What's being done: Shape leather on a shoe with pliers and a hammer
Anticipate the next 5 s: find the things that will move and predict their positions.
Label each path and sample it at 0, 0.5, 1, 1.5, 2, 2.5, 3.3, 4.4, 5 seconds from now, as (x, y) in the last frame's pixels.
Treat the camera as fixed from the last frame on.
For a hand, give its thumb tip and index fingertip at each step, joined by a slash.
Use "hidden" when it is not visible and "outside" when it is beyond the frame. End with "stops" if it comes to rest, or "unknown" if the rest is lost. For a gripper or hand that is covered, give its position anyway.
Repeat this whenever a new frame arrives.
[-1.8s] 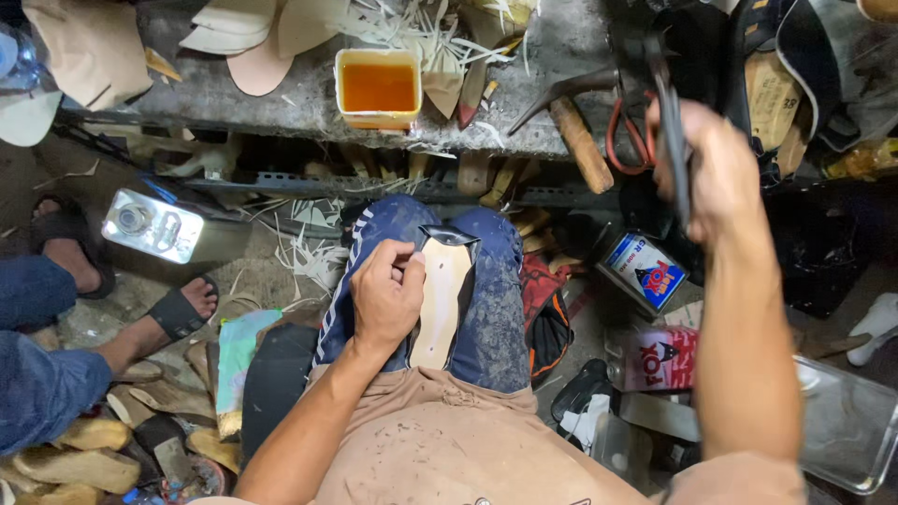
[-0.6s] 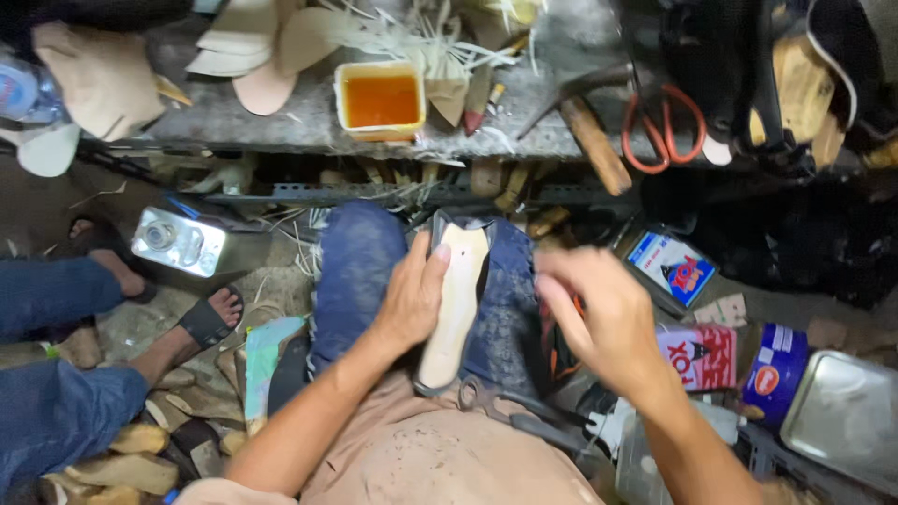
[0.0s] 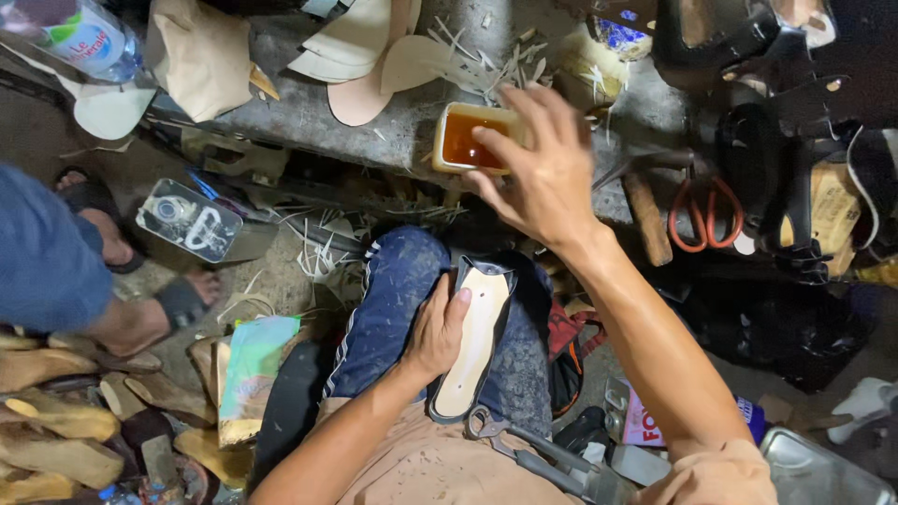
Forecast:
black leather shoe on wooden last: (471, 337) (471, 345) (475, 346) (477, 348) (480, 350) (474, 355) (480, 350) (424, 354) (456, 327)
left hand: (464, 290)/(467, 271) (461, 296)/(454, 271) (455, 293)/(472, 290) (453, 291)/(480, 289) (455, 292)/(488, 285) (455, 298)/(474, 282) (460, 296)/(487, 277) (386, 342)/(415, 321) (407, 302)/(456, 297)
right hand: (469, 168)/(480, 131) (512, 197)/(522, 145) (492, 305)/(488, 277) (478, 325)/(475, 296) (491, 316)/(481, 290) (472, 321)/(482, 272) (486, 335)/(490, 292) (514, 367)/(528, 383) (530, 345)/(534, 352)

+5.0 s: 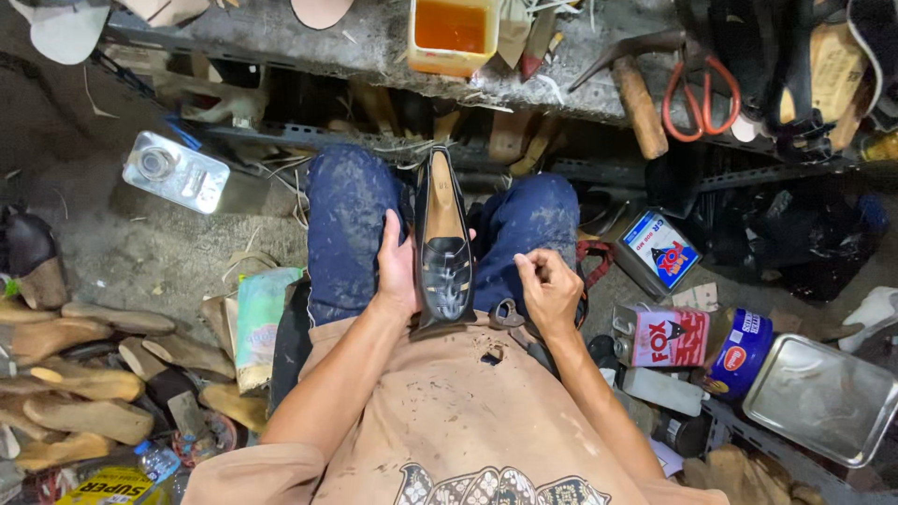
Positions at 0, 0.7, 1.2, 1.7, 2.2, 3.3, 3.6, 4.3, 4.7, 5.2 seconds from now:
black leather shoe on wooden last: (443, 241) (461, 249) (494, 259) (514, 236) (500, 241) (440, 279) (435, 278) (441, 239) (463, 265) (479, 248)
black-handled pincer pliers: (528, 338) (524, 342) (562, 321) (561, 333) (540, 319) (560, 300) (558, 299) (564, 297) (572, 301) (576, 295)
left hand: (392, 219)/(441, 211) (467, 257)/(437, 198) (491, 237)/(489, 204) (512, 269)/(493, 159) (508, 284)/(471, 157) (401, 239)/(477, 203) (394, 234)/(466, 194) (397, 194)/(453, 173) (429, 266)/(493, 276) (476, 209)/(450, 197)
right hand: (521, 257)/(526, 263) (530, 334)/(543, 336) (542, 341)/(534, 320) (553, 362)/(526, 337) (531, 348)/(523, 316) (582, 290)/(533, 288) (578, 290)/(533, 286) (585, 294)/(538, 285) (604, 296)/(548, 289) (550, 308)/(544, 281)

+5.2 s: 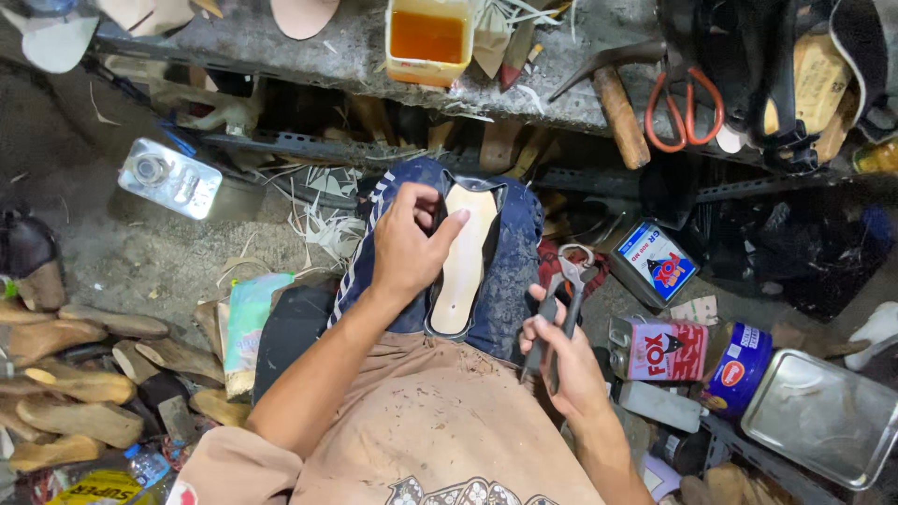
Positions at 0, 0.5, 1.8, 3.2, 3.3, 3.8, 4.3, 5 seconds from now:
black leather shoe on wooden last: (463, 257) (472, 239) (475, 263) (469, 246) (474, 241) (473, 238) (457, 256) (461, 238)
black-handled pincer pliers: (561, 306) (587, 307) (571, 311) (545, 288) (547, 285) (539, 286) (533, 300) (547, 260)
left hand: (459, 217)/(435, 205) (503, 266)/(503, 214) (505, 280)/(521, 237) (500, 257)/(525, 216) (501, 258)/(527, 217) (501, 254)/(526, 213) (518, 256)/(513, 228) (515, 243)/(506, 227)
right hand: (536, 318)/(531, 291) (561, 324)/(539, 335) (573, 331)/(560, 313) (544, 309)/(540, 317) (547, 311)/(544, 315) (537, 298)/(532, 290) (534, 309)/(526, 301) (543, 297)/(561, 255)

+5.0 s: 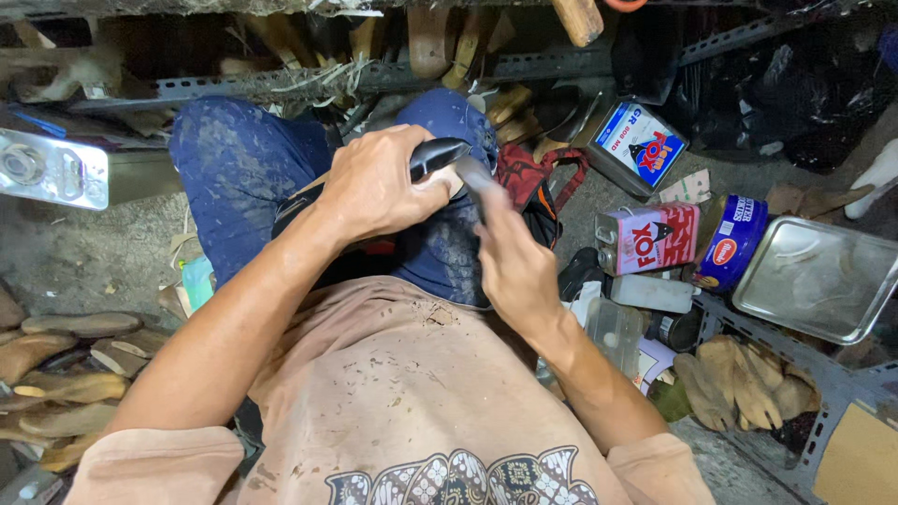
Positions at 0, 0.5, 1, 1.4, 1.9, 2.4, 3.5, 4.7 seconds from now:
black leather shoe on wooden last: (379, 189) (387, 195) (375, 197) (375, 196) (372, 212) (382, 187) (376, 209) (377, 226)
black-handled pincer pliers: (485, 196) (489, 233) (493, 199) (493, 198) (488, 223) (513, 275) (498, 214) (483, 277)
left hand: (444, 182)/(434, 162) (421, 208)/(420, 152) (417, 195)/(416, 151) (410, 192)/(414, 152) (431, 205)/(423, 168) (385, 157)/(396, 130) (426, 204)/(428, 164) (455, 205)/(438, 178)
right hand: (489, 239)/(498, 191) (487, 254)/(483, 257) (512, 220)/(509, 214) (509, 216)/(499, 195) (505, 253)/(507, 235) (525, 290)/(523, 275) (505, 238)/(501, 223) (480, 297)/(487, 299)

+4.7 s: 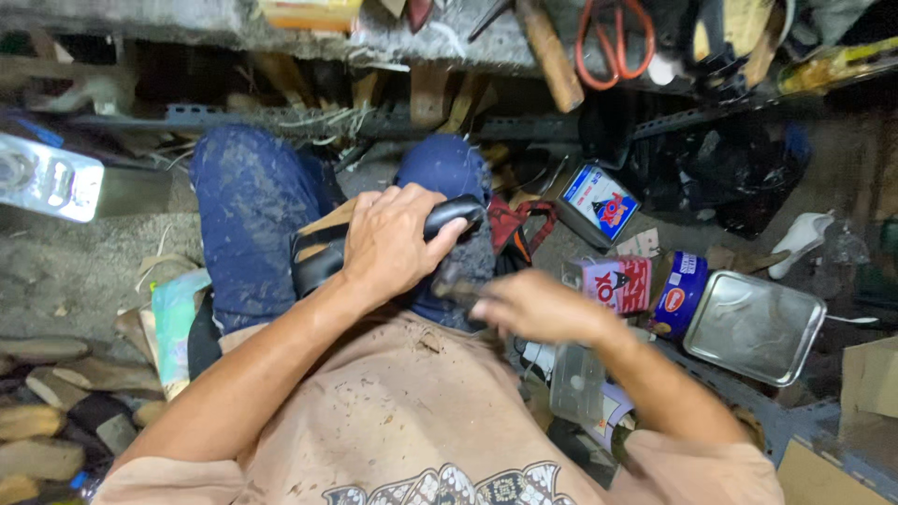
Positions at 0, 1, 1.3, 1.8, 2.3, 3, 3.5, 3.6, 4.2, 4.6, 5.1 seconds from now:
black leather shoe on wooden last: (386, 243) (392, 225) (388, 233) (387, 231) (376, 219) (367, 244) (367, 241) (372, 239) (395, 235) (379, 208) (380, 210)
black-handled pincer pliers: (477, 297) (467, 334) stops
wooden-handled hammer: (543, 42) (531, 224) (494, 222) (476, 228) (561, 231) (500, 262) (536, 249) (512, 232) (592, 246) (490, 225) (536, 197)
left hand: (460, 227)/(443, 205) (437, 220)/(428, 180) (435, 221)/(427, 179) (427, 225)/(424, 179) (443, 232)/(440, 181) (441, 237)/(415, 195) (444, 240)/(421, 196) (449, 243)/(424, 196) (385, 269)/(374, 237) (385, 239)/(368, 208) (382, 239)/(364, 211)
right hand: (478, 313)/(481, 317) (501, 225)/(488, 228) (491, 219)/(483, 218) (459, 226)/(472, 204) (534, 234)/(519, 212) (453, 254)/(452, 241) (481, 239)/(476, 226) (485, 229)/(479, 214) (563, 243)/(554, 284) (484, 222)/(480, 236) (509, 205)/(514, 237)

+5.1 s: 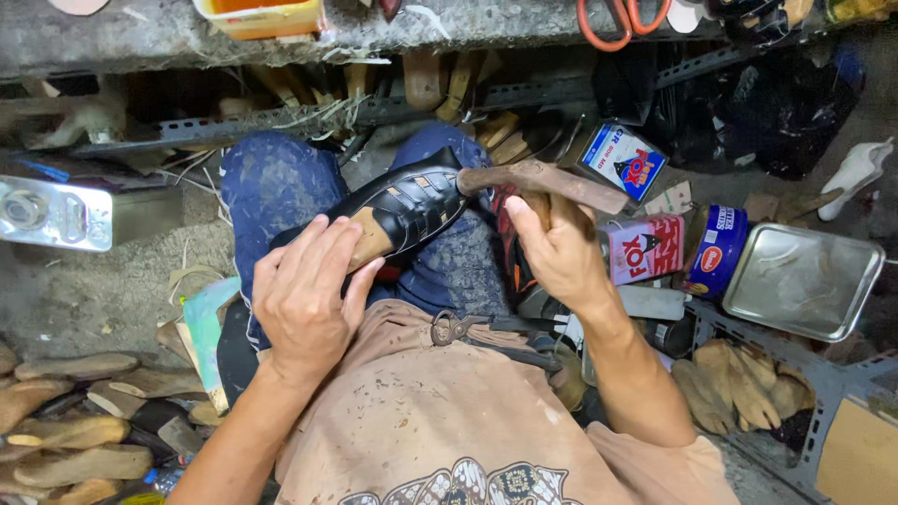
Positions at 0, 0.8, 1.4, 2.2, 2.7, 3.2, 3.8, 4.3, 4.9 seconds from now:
black leather shoe on wooden last: (376, 224) (369, 218) (339, 239) (357, 276) (390, 265) (395, 251) (296, 230) (343, 251) (336, 249)
black-handled pincer pliers: (485, 337) (485, 337) (487, 338) (539, 339) (459, 174) (464, 140) (400, 316) (410, 384) (400, 336)
wooden-handled hammer: (543, 189) outside (530, 9) stops
left hand: (382, 255)/(360, 228) (364, 260)/(355, 225) (279, 220)/(348, 183) (301, 250)/(378, 241) (376, 202)/(357, 177) (395, 179)/(381, 180) (310, 259)/(271, 204) (344, 302)/(328, 273) (338, 307)/(314, 266)
right hand: (516, 198)/(524, 231) (514, 1)/outside (503, 324)/(511, 308) (552, 301)/(515, 300) (420, 219)/(440, 191) (425, 192)/(437, 170) (413, 343)/(401, 320) (435, 411)/(393, 403) (410, 360)/(395, 344)

